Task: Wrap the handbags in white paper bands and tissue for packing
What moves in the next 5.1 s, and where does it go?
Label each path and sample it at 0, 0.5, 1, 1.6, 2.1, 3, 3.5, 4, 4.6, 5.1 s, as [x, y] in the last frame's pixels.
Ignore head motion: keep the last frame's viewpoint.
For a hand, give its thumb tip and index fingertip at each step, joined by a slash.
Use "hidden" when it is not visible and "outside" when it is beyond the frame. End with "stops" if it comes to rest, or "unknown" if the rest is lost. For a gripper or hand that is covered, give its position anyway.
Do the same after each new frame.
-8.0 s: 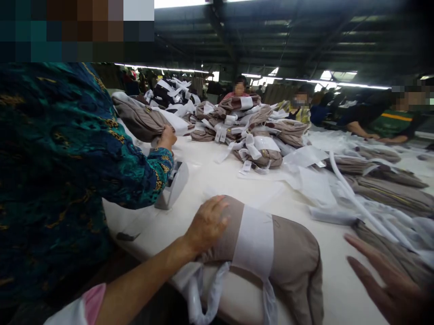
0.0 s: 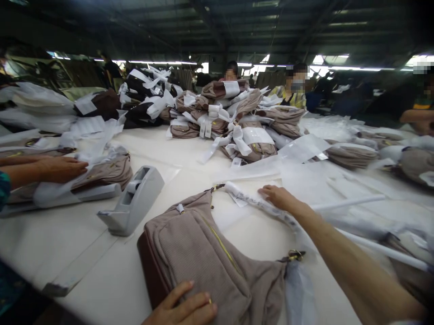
taupe handbag with wrapped strap: [194, 299] [202, 287] outside outside outside outside [201, 324] outside [203, 321] [195, 291]
right hand: [266, 194]/[262, 191] [287, 212]/[287, 195] [298, 309]/[289, 285] [222, 299]/[211, 288] [211, 286]/[213, 289] [210, 282]/[202, 279] [204, 319]/[200, 307] [210, 295]/[207, 297] [263, 291]/[259, 276] outside

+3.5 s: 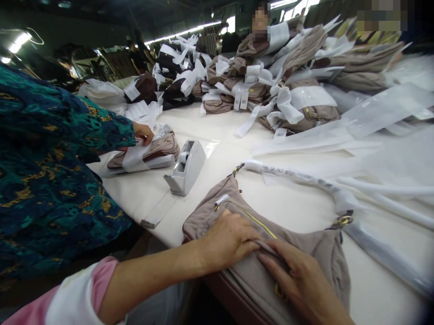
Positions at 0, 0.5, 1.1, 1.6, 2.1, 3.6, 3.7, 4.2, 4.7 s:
taupe handbag with wrapped strap: [261, 262] [253, 264] [262, 261] [248, 240] [232, 214] [232, 216] stops
small white tissue piece: hidden hidden hidden hidden hidden [347, 276] [348, 284] [336, 277] [332, 268]
left hand: [260, 248]/[259, 245] [257, 236]/[260, 233] [256, 238]/[251, 219] [239, 273]/[253, 275] [360, 304]/[327, 268] [337, 275]/[324, 267] [332, 275]/[321, 268] [328, 264]/[324, 260] [337, 266]/[321, 262]
right hand: [264, 259]/[257, 251] [265, 244]/[262, 246] [325, 250]/[319, 238] [404, 322]/[394, 305] unknown

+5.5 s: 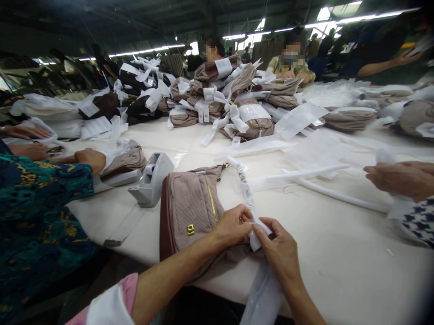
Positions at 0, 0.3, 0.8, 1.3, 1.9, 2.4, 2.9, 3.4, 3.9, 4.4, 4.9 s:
small white tissue piece: [258, 235] [254, 233] [261, 227] [262, 225] [265, 223] [264, 226] [255, 218] [260, 217] [269, 222] [295, 224] [326, 226]
left hand: [252, 227]/[252, 220] [255, 227]/[252, 230] [253, 237]/[254, 230] [255, 233]/[255, 229] [258, 229]/[257, 231] [259, 239]/[253, 234] [254, 220]/[256, 218] [257, 219]/[257, 222] [253, 225]/[247, 207] [264, 255]/[261, 238] [263, 227]/[267, 224]
right hand: [257, 226]/[258, 222] [253, 229]/[254, 227] [260, 231]/[262, 218] [264, 234]/[266, 215] [262, 232]/[266, 211] [264, 232]/[267, 214] [259, 228]/[264, 215] [264, 226]/[268, 214] [287, 226]/[277, 216] unknown

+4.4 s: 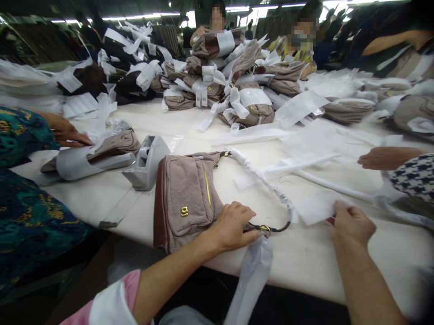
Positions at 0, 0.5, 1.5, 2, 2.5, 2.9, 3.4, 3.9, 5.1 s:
taupe handbag with wrapped strap: [189, 199] [190, 197] [184, 194] [180, 195] stops
small white tissue piece: [291, 206] [319, 208] [319, 208] [319, 208] [319, 208] [319, 208] [319, 208] [319, 208] [238, 187]
left hand: [258, 235]/[255, 220] [259, 210]/[262, 207] [250, 220]/[255, 206] [249, 228]/[257, 214] [244, 224]/[245, 207] [244, 220]/[244, 204] [244, 218]/[243, 200] [242, 216]/[242, 197] [236, 214]/[230, 186]

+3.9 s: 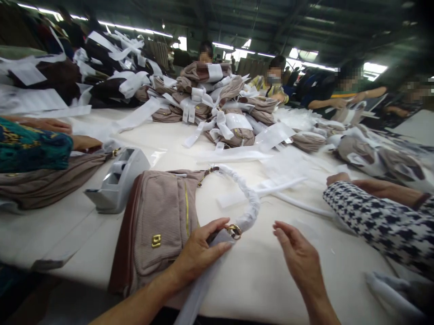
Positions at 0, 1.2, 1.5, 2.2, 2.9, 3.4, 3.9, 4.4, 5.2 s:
taupe handbag with wrapped strap: [163, 224] [159, 223] [158, 221] [153, 221] [153, 221] [158, 222] [158, 221] [158, 219] [153, 220]
small white tissue piece: [309, 231] [227, 213] [221, 210] [215, 212] [211, 210] [221, 213] [212, 207] [205, 201] [208, 206]
left hand: [230, 245]/[230, 222] [225, 245]/[217, 210] [223, 247]/[226, 217] [226, 243]/[230, 221] [225, 239]/[229, 215] [229, 241]/[232, 224] [225, 231]/[228, 214] [214, 223]/[218, 210] [221, 234]/[225, 214]
right hand: [278, 232]/[275, 224] [247, 220]/[242, 210] [241, 216]/[236, 209] [249, 212]/[251, 200] [229, 215]/[227, 214] [237, 215]/[235, 224] [228, 213]/[226, 217] [240, 228]/[235, 222] [221, 225]/[219, 217]

